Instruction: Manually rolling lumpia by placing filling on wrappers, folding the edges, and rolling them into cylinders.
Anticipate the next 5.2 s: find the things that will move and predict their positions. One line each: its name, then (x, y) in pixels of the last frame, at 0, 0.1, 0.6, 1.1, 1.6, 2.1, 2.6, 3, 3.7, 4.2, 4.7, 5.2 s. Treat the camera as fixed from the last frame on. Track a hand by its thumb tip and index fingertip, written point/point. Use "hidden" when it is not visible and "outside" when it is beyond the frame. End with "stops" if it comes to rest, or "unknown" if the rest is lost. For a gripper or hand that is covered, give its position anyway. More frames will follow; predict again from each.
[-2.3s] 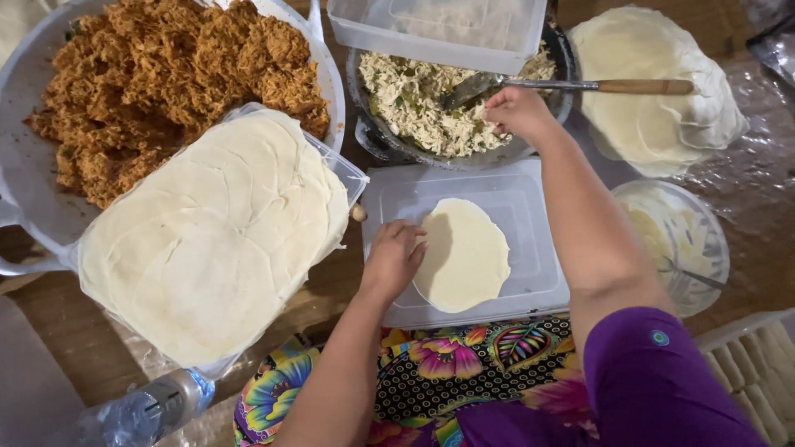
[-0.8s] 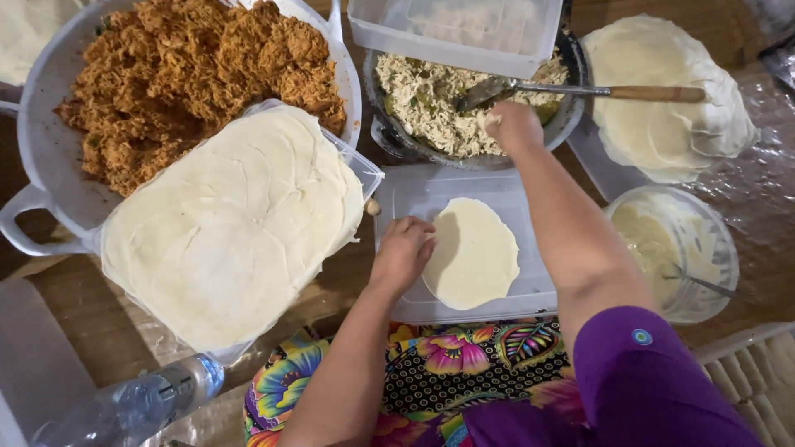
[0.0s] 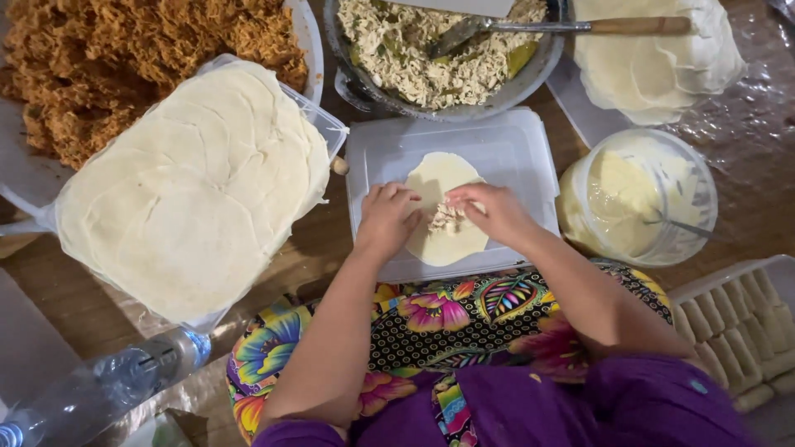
portion of pale shredded chicken: (446, 217) (451, 217) (449, 219) (463, 218) (447, 213) (444, 216) (444, 216) (444, 216) (443, 225) (451, 224) (451, 220) hidden
small pinch of pale shredded chicken: hidden hidden hidden hidden hidden hidden hidden (354, 38) (446, 219) (453, 222) (455, 220) hidden
left hand: (420, 214)/(417, 203) (428, 226)/(423, 209) (434, 226)/(433, 217) (447, 231)/(453, 213) (450, 224)/(439, 195) (430, 207)/(425, 190) (427, 199)/(420, 184) (410, 197)/(408, 184) (430, 225)/(431, 218) (437, 235)/(433, 217) (432, 254)/(428, 251) (424, 211)/(421, 207)
right hand: (461, 208)/(447, 198) (463, 201)/(457, 193) (448, 227)/(448, 212) (481, 224)/(475, 213) (482, 156)/(477, 148) (374, 34)/(373, 35) (347, 38)/(344, 44) (350, 34)/(350, 33) (456, 221)/(453, 216) (451, 235)/(446, 216) (477, 246)/(478, 243) (445, 232)/(443, 218)

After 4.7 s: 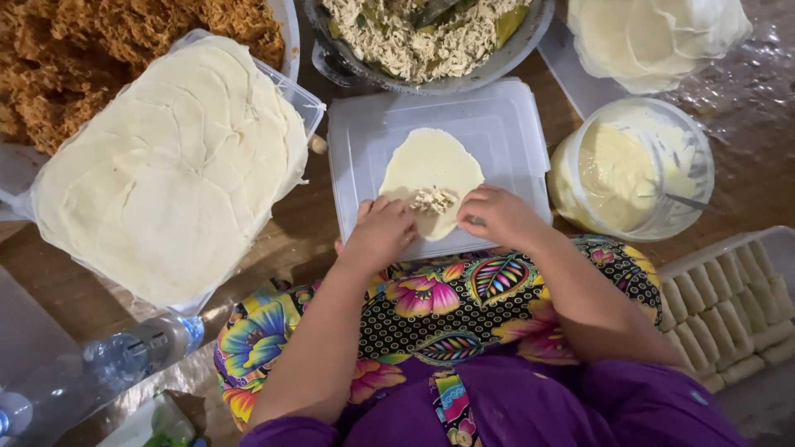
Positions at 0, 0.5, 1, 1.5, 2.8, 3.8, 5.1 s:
round lumpia wrapper: (431, 184) (432, 175) (431, 176) (436, 175) (431, 175) (431, 165) (428, 139)
left hand: (415, 235)/(411, 232) (406, 191)/(403, 187) (391, 203)/(388, 196) (416, 222)/(421, 213) (428, 226)/(423, 187) (423, 185)/(409, 173) (411, 125)/(417, 122)
right hand: (460, 226)/(462, 223) (428, 212)/(425, 198) (417, 217)/(414, 201) (484, 210)/(477, 190) (444, 204)/(449, 188) (445, 183)/(441, 177) (453, 130)/(449, 126)

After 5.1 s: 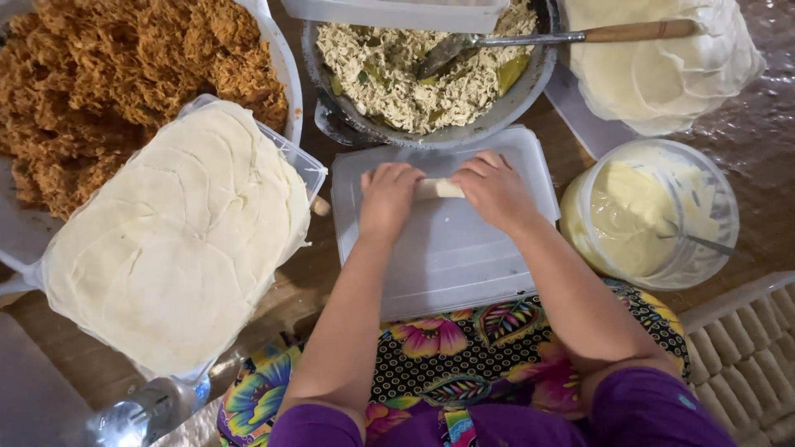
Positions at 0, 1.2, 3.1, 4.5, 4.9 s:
round lumpia wrapper: (435, 189) (482, 257) hidden hidden hidden
left hand: (416, 182)/(422, 178) (409, 217)/(503, 231) (159, 276)/(100, 273) (113, 349)/(110, 331) (139, 343)/(144, 340)
right hand: (459, 185)/(455, 181) (488, 281)/(484, 255) (698, 220)/(710, 186) (100, 331)/(89, 307) (91, 340)/(97, 330)

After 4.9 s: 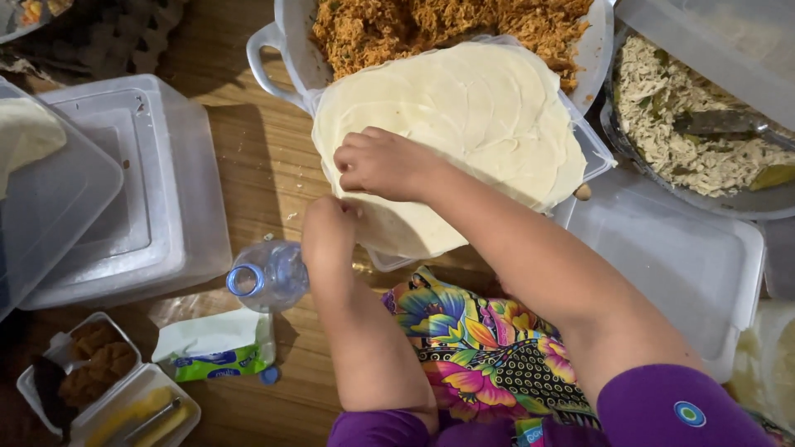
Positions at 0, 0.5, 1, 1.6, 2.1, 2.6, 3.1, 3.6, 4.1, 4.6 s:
round lumpia wrapper: (379, 192) (383, 196) (390, 202) (419, 201) (455, 187) (611, 258) (704, 329) (648, 293) (638, 292) (638, 292)
left hand: (352, 212)/(349, 212) (351, 209)/(336, 206) (358, 212)/(353, 211) (403, 225)/(403, 222) (466, 239)/(462, 236) (607, 268)/(608, 255) (743, 312)/(718, 309) (653, 372)/(643, 359) (645, 275)/(647, 256) (642, 260)/(642, 250)
right hand: (349, 188)/(358, 183) (344, 194)/(355, 188) (370, 208)/(359, 201) (411, 183)/(424, 185) (493, 192)/(483, 187) (673, 273)/(664, 270) outside/(786, 343) (684, 370)/(675, 367) (753, 208)/(758, 200) (698, 185)/(705, 177)

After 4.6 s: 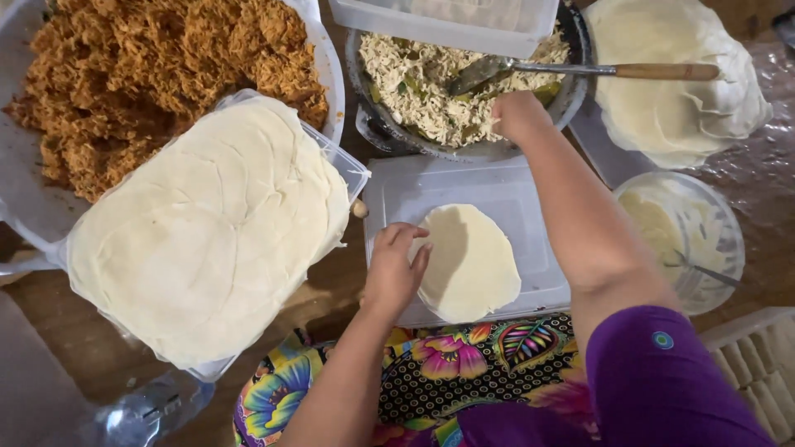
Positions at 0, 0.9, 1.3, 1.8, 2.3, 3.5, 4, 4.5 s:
portion of pale shredded chicken: hidden (500, 116) (498, 124) (475, 247) (476, 279) (471, 276) (476, 277) (484, 273)
left hand: (427, 247)/(425, 236) (426, 248)/(423, 237) (169, 213)/(150, 196) (427, 247)/(428, 236) (470, 289)/(463, 271) (466, 278)/(459, 271) (465, 292)/(454, 277) (457, 279)/(460, 273)
right hand: (494, 129)/(498, 118) (501, 118)/(511, 108) (506, 125)/(510, 115) (481, 253)/(481, 234) (478, 286)/(479, 271) (473, 285)/(472, 268) (479, 282)/(481, 274) (494, 284)/(495, 271)

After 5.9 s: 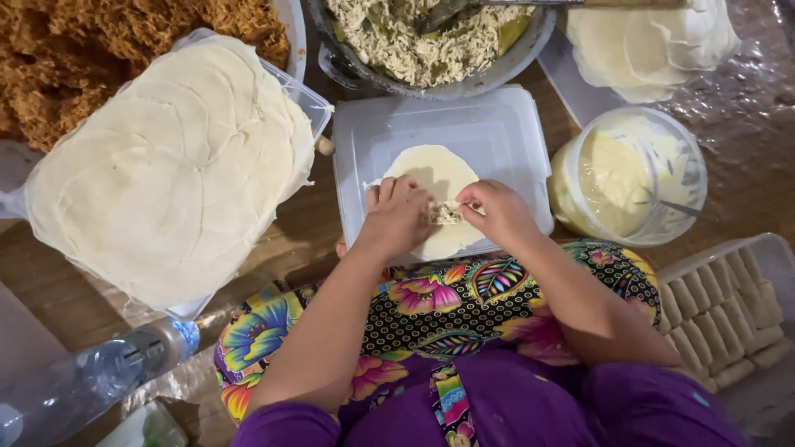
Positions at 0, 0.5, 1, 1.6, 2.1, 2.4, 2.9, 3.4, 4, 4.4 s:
small pinch of pale shredded chicken: hidden hidden hidden hidden hidden hidden hidden hidden (411, 157) (448, 207)
left hand: (433, 230)/(430, 203) (427, 224)/(421, 209) (428, 221)/(422, 211) (422, 219)/(416, 211) (416, 219)/(417, 210) (415, 217)/(415, 212) (392, 202)/(401, 190) (380, 189)/(391, 174) (409, 182)/(403, 174) (437, 212)/(433, 212)
right hand: (461, 209)/(462, 201) (446, 221)/(441, 207) (450, 218)/(453, 212) (447, 212)/(444, 199) (468, 206)/(462, 204) (460, 220)/(461, 215) (398, 72)/(392, 70) (350, 57)/(346, 54) (415, 164)/(411, 145) (452, 214)/(452, 198)

